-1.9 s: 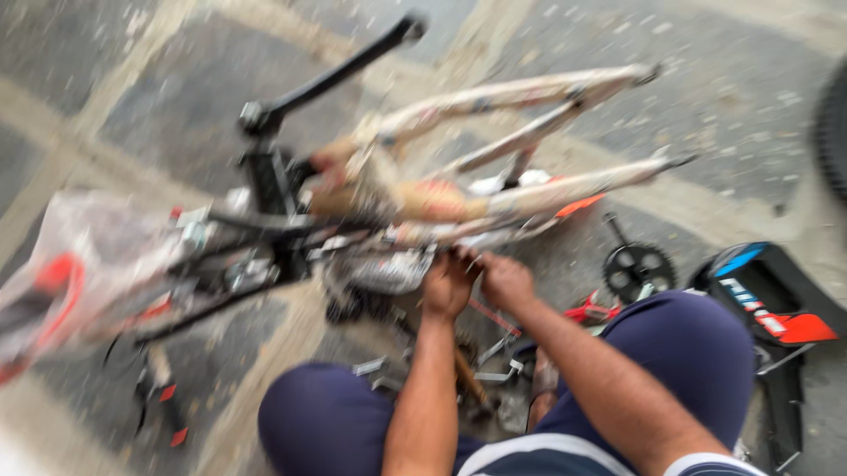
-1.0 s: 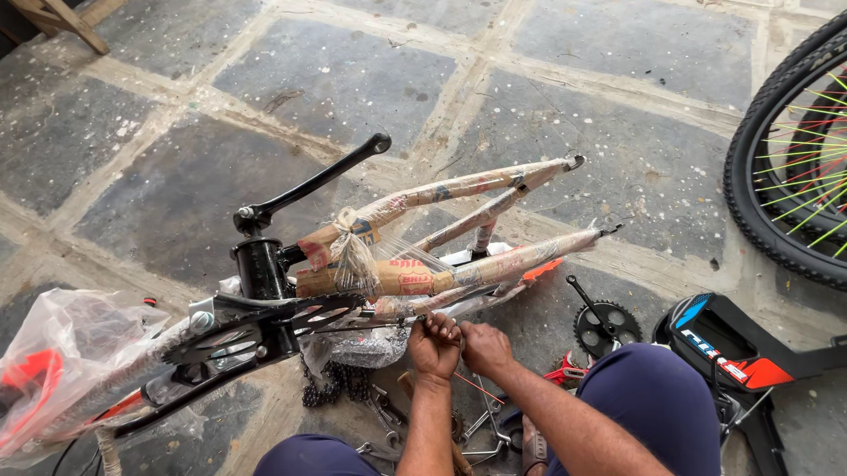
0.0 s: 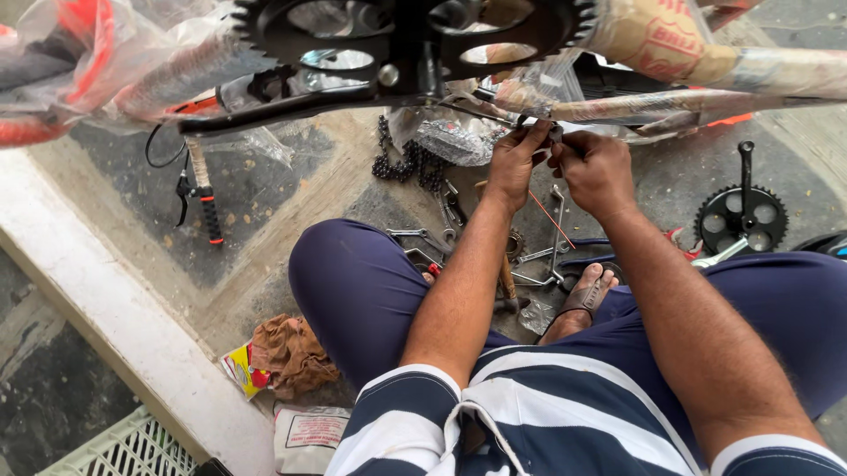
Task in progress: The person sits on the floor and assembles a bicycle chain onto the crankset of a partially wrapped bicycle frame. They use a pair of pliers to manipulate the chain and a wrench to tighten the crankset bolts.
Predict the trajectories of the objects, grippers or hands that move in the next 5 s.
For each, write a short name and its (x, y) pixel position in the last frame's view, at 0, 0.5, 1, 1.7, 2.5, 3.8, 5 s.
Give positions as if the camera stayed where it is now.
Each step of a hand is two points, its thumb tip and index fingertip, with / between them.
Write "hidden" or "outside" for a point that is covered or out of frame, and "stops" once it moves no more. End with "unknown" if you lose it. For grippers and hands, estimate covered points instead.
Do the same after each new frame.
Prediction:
black bicycle chain: (394, 161) (394, 161) (394, 161) (394, 161) (394, 161) (394, 161) (392, 143)
left hand: (542, 123)/(550, 130) (532, 126)/(539, 135) (587, 68)/(578, 38) (600, 43)/outside (557, 41)/(547, 28) (417, 144)/(413, 145) (451, 140)/(446, 140)
right hand: (559, 146)/(555, 147) (540, 163)/(537, 150) (624, 97)/(607, 92) (608, 87)/(594, 88) (619, 96)/(601, 95) (515, 135)/(512, 140) (513, 223)/(507, 205)

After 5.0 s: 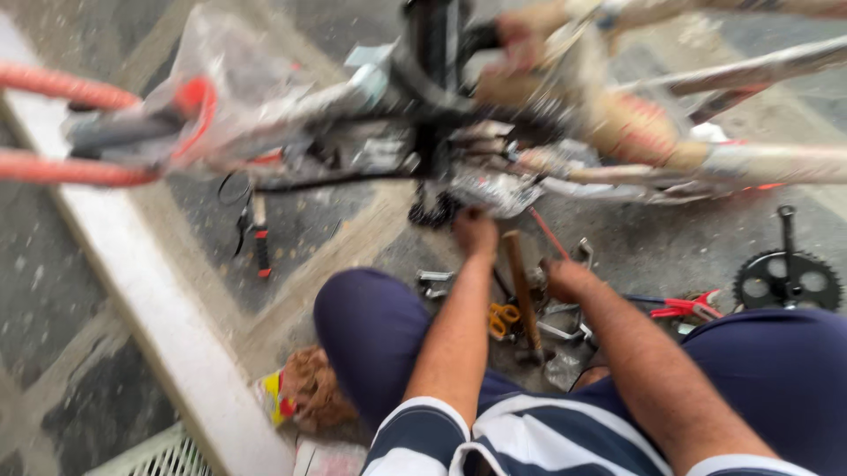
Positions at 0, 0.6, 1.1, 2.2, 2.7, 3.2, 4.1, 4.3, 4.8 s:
black bicycle chain: (431, 212) (438, 214) (444, 217) (570, 354) (562, 319) (538, 299) (645, 302) (644, 335) (613, 305)
left hand: (486, 208)/(481, 208) (471, 239)/(447, 227) (425, 199)/(422, 199) (507, 291)/(524, 269) (467, 271)/(475, 255) (448, 257)/(456, 241) (478, 254)/(479, 241) (487, 280)/(484, 263) (601, 296)/(600, 260)
right hand: (546, 288)/(539, 269) (549, 308)/(549, 300) (559, 334)/(555, 316) (601, 340)/(594, 300) (680, 274)/(678, 258) (625, 293)/(621, 289) outside outside (720, 366)/(659, 257)

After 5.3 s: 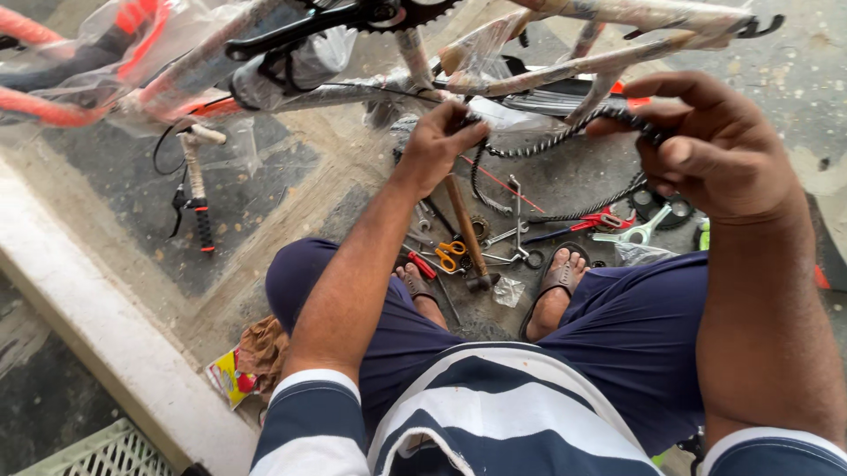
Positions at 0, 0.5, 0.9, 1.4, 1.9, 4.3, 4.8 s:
black bicycle chain: (543, 148) (559, 121) (581, 121) (568, 111) (552, 98) (510, 135) (532, 129)
left hand: (484, 130)/(478, 125) (547, 91)/(536, 92) (589, 75)/(585, 78) outside (506, 136)/(493, 130) (302, 117)/(317, 117) (316, 120)/(317, 116)
right hand: (672, 150)/(639, 84) (701, 125)/(656, 81) (782, 25)/(704, 32) (493, 199)/(492, 181) (589, 104)/(587, 52) unknown

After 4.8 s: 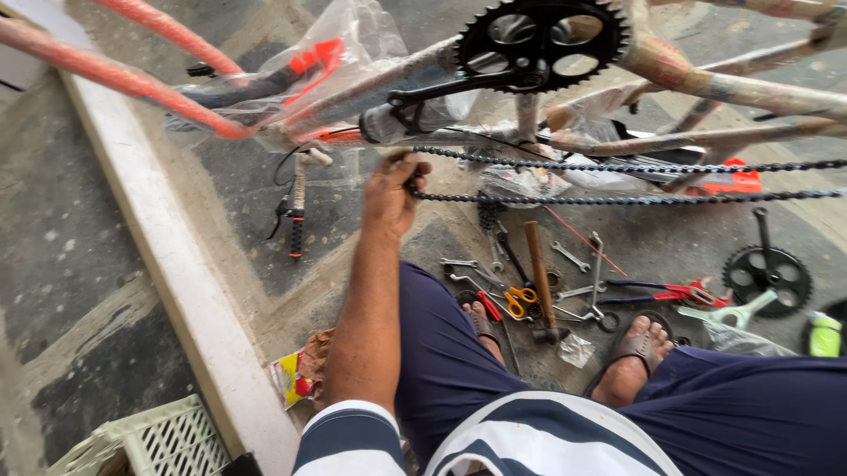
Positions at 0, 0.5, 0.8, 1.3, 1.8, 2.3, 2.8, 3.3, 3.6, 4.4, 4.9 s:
black bicycle chain: (615, 185) (608, 186) (600, 193) (600, 182) (544, 208) (523, 150) (540, 193) (513, 204) (499, 199) (476, 198) (461, 209)
left hand: (409, 158)/(409, 154) (385, 145)/(389, 144) (382, 141)/(390, 143) (388, 152)/(394, 143) (483, 165)/(486, 151) (472, 92)/(469, 108) (518, 206)/(507, 175) (497, 165)/(498, 156) (479, 142)/(478, 128) (430, 129)/(428, 130) (408, 140)/(408, 146)
right hand: (846, 193)/(841, 175) outside outside outside (640, 160)/(633, 155) (596, 203)/(587, 181) (579, 175)/(575, 158) (514, 173)/(518, 162) (568, 258)/(573, 251) unknown

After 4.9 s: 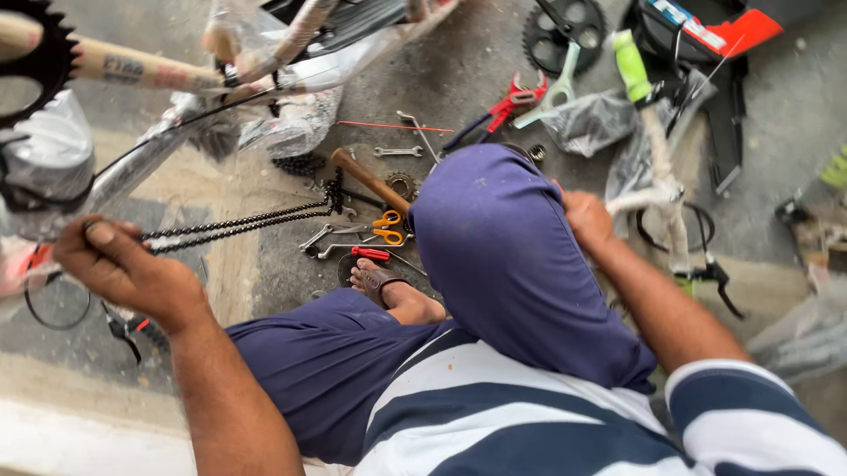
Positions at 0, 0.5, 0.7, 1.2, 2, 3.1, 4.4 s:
black bicycle chain: (245, 225) (244, 222) (251, 218) (250, 229) (249, 257) (265, 266) (265, 254)
red-handled pliers: hidden hidden hidden hidden outside (340, 222) (344, 213)
left hand: (92, 226)/(110, 224) (131, 217)/(135, 212) (137, 205)/(134, 199) (139, 205)/(137, 194) (137, 226)/(137, 217) (174, 216)/(169, 197) (196, 204)/(186, 178)
right hand: (552, 200)/(558, 199) (570, 187)/(584, 180) (564, 197)/(578, 179) (579, 179)/(592, 162) (464, 31)/outside (366, 299)/(358, 271) (380, 281)/(336, 214)

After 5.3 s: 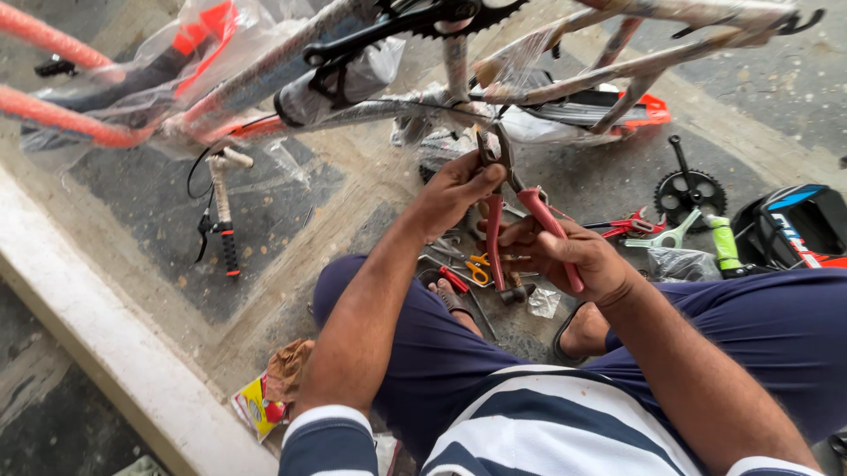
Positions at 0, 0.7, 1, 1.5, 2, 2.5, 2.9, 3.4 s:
black bicycle chain: (474, 218) (461, 209) (466, 204) (465, 204) (468, 209) (465, 209) (468, 207) (480, 201)
red-handled pliers: (513, 198) (502, 165) (507, 169) (507, 178) (508, 194) (547, 203) (532, 227) (535, 229)
left hand: (496, 171)/(504, 173) (479, 152)/(486, 152) (481, 154)/(487, 157) (493, 159)/(500, 158) (500, 172)/(508, 175) (484, 164)/(495, 140) (484, 160)/(491, 146) (501, 174)/(511, 156)
right hand: (552, 229)/(503, 222) (576, 193)/(531, 199) (586, 187)/(540, 192) (552, 226)/(526, 214) (539, 206)/(513, 234) (547, 257)/(527, 228) (538, 267)/(523, 247) (553, 257)/(527, 248)

